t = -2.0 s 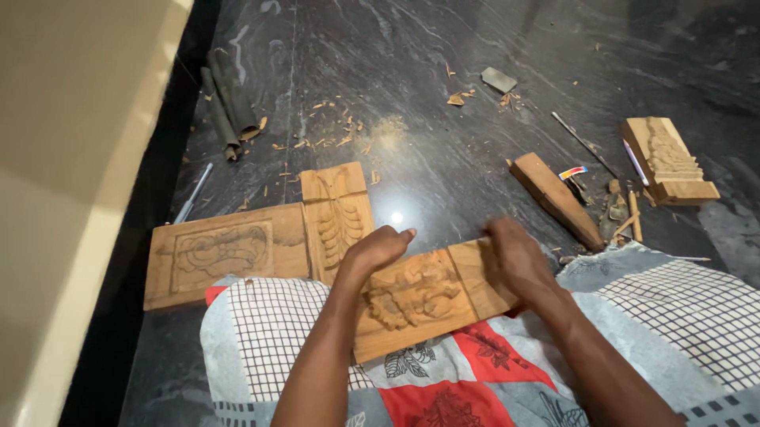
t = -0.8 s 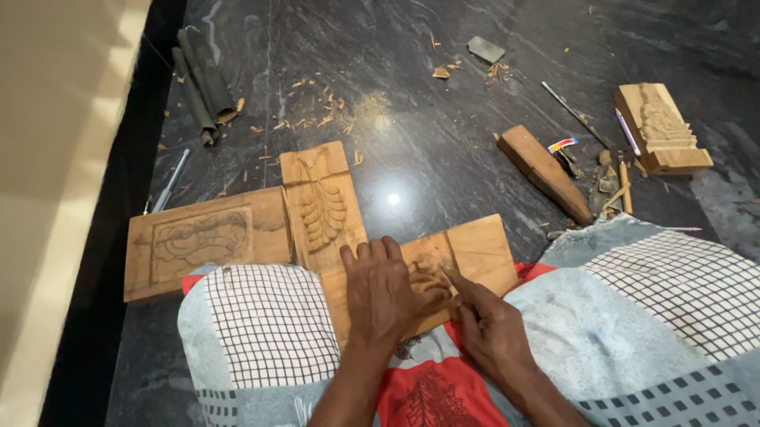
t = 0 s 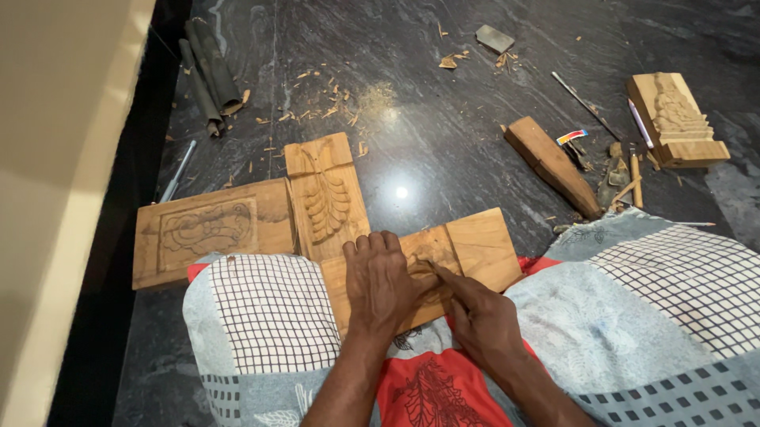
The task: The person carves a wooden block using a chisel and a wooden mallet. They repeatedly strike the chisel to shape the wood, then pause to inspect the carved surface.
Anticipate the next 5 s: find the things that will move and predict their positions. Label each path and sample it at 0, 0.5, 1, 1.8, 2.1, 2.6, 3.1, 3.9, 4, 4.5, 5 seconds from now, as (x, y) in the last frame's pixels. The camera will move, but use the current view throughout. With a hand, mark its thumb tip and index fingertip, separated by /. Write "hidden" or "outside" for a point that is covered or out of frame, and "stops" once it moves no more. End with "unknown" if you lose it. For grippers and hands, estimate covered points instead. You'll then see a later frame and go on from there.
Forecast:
small thin carving tool: (425, 264) (427, 265) (424, 261) (430, 261) (449, 245) (434, 260) (428, 260) (425, 259) (430, 262) (427, 262) (421, 259)
right hand: (454, 300)/(440, 265) (453, 296)/(438, 263) (456, 292)/(436, 260) (457, 276)/(439, 256) (459, 261)/(448, 251) (461, 286)/(445, 258) (457, 286)/(438, 260) (445, 280)/(434, 258) (456, 287)/(437, 262) (456, 287)/(434, 262) (436, 280)/(430, 261)

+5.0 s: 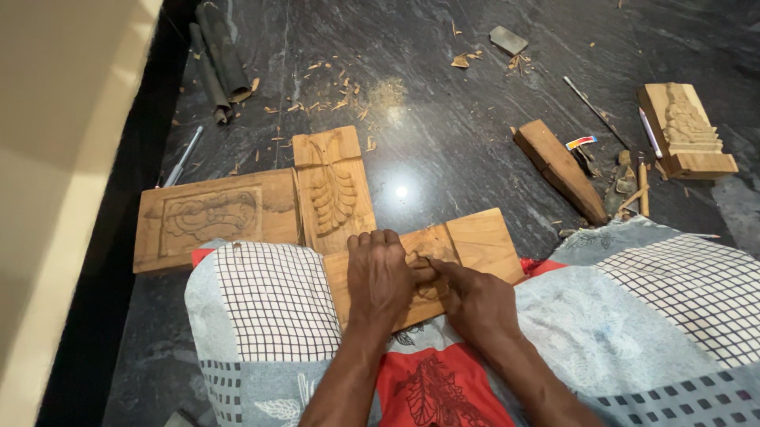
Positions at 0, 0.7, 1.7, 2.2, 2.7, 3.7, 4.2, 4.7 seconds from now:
small thin carving tool: (426, 260) (434, 258) (432, 259) (431, 254) (439, 258) (430, 254) (444, 255) (437, 257)
right hand: (441, 281)/(435, 262) (451, 281)/(443, 261) (452, 281)/(439, 260) (455, 266)/(439, 252) (465, 278)/(447, 257) (456, 265)/(438, 248) (463, 275)/(449, 252) (462, 281)/(443, 255)

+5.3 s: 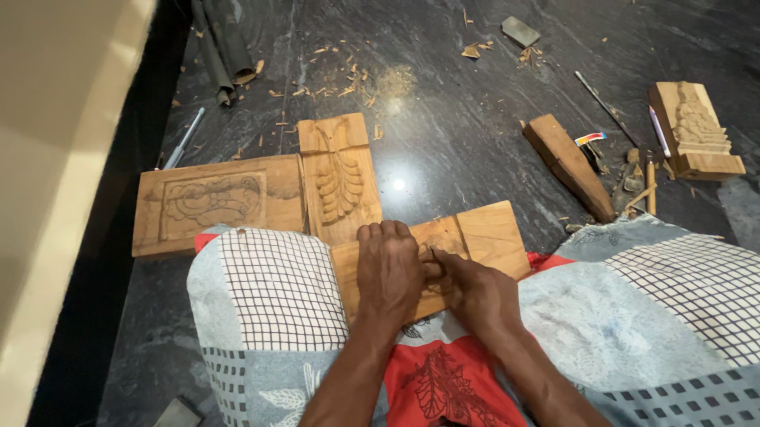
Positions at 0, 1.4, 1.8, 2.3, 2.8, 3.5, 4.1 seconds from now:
small thin carving tool: (432, 250) (439, 253) (436, 252) (458, 253) (441, 251) (436, 253) (471, 259)
left hand: (439, 267)/(400, 235) (448, 279)/(404, 237) (441, 284)/(399, 234) (449, 291)/(398, 220) (429, 269)/(396, 217) (426, 271)/(397, 227) (448, 284)/(398, 228)
right hand: (446, 273)/(442, 251) (463, 287)/(446, 255) (450, 285)/(441, 257) (474, 287)/(461, 252) (462, 289)/(445, 253) (442, 293)/(438, 254) (476, 271)/(466, 249)

